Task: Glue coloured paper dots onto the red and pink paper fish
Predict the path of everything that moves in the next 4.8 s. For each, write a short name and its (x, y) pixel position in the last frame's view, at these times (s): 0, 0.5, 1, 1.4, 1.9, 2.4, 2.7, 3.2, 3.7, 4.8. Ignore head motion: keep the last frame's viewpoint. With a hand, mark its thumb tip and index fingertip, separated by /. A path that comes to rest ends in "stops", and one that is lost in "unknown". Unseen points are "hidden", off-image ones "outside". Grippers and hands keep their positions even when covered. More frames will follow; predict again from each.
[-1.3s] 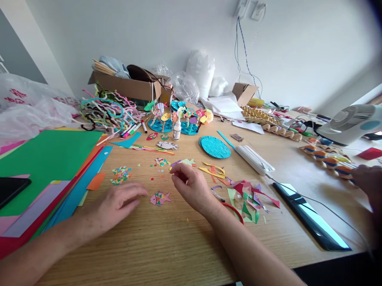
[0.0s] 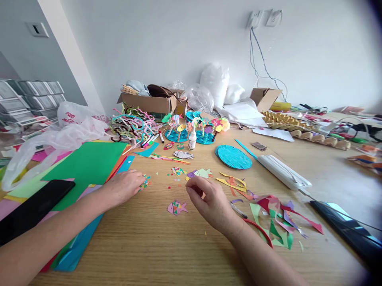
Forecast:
left hand: (137, 186)/(139, 190) (139, 178)/(136, 184) (169, 193)/(165, 198) (140, 175)/(139, 181) (134, 179)/(136, 184) (135, 182)/(135, 188) (133, 184)/(134, 188) (135, 182)/(135, 188) (137, 177)/(135, 182) (136, 183)/(137, 188)
right hand: (191, 188)/(189, 193) (191, 189)/(186, 192) (181, 198)/(177, 200) (187, 194)/(182, 199) stops

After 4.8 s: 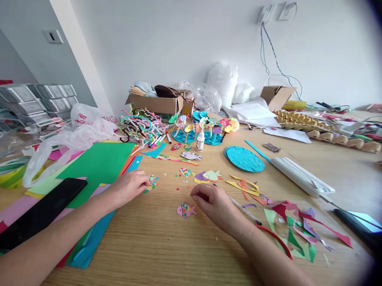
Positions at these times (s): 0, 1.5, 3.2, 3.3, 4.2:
small yellow paper piece: hidden hidden hidden (156, 179) (180, 184)
right hand: (198, 197)/(192, 202) (198, 199)/(192, 204) (195, 201)/(191, 203) (190, 203)/(187, 203) (181, 188)/(182, 185)

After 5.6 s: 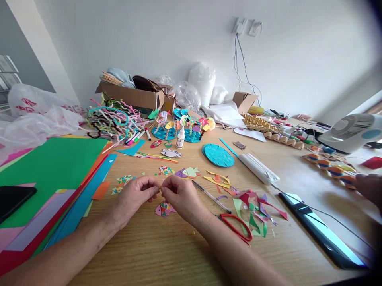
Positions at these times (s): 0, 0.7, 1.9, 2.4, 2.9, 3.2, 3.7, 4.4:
small yellow paper piece: (161, 188) (161, 193) (162, 194) (164, 201) stops
left hand: (162, 189)/(160, 192) (164, 193)/(162, 198) (160, 191)/(161, 195) (154, 203)/(155, 210) (162, 197)/(162, 203) stops
right hand: (165, 191)/(163, 193) (165, 195)/(164, 197) (168, 197)/(166, 199) (170, 201)/(168, 205) (168, 199)/(168, 200) (171, 199)/(171, 201) (170, 199)/(169, 203) (170, 200)/(168, 204)

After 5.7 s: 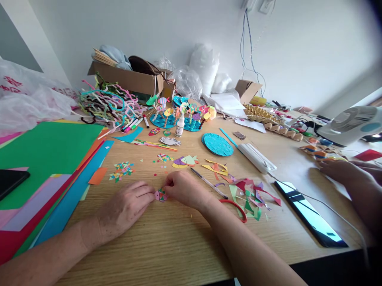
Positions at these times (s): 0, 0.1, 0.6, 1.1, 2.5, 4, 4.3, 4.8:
red-handled scissors: (231, 205) (231, 205) (231, 205) (231, 205) (219, 243) (225, 245) (227, 246) (232, 223)
small yellow paper piece: (162, 191) (162, 191) (163, 187) (160, 182) (193, 212) (210, 215) (212, 214) (189, 219)
left hand: (153, 197)/(159, 200) (152, 197)/(158, 200) (148, 194)/(157, 198) (165, 184)/(161, 192) (194, 211)/(193, 219) (215, 214)/(212, 219) (218, 215)/(214, 218) (196, 218)/(186, 225)
right hand: (168, 190)/(165, 193) (169, 190)/(166, 193) (169, 185)/(167, 188) (163, 184)/(162, 188) (215, 246)/(225, 253) (220, 246)/(230, 256) (222, 246)/(229, 256) (232, 223)/(236, 228)

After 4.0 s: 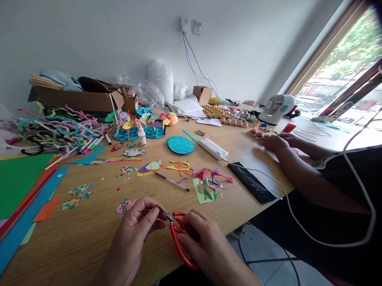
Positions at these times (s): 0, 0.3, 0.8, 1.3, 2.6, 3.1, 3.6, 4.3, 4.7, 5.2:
red-handled scissors: (178, 230) (179, 231) (189, 210) (187, 207) (186, 197) stops
small yellow paper piece: (159, 208) (161, 207) (142, 218) (131, 206) (115, 194) (119, 194) (119, 197) (128, 195) (130, 200) (126, 201)
left hand: (162, 206)/(162, 211) (165, 206)/(165, 210) (147, 216)/(140, 225) (138, 205)/(128, 209) (118, 192)/(118, 198) (119, 193)/(123, 195) (119, 194)/(118, 201) (118, 194)/(121, 194) (107, 210)/(119, 216) (106, 211)/(122, 212)
right hand: (176, 233)/(184, 238) (178, 232)/(185, 239) (192, 210)/(197, 214) (192, 205)/(193, 208) (121, 198)/(116, 203) (124, 197)/(122, 200) (124, 198)/(122, 200) (131, 195)/(129, 198) (136, 199)/(133, 203) (131, 200)/(130, 204)

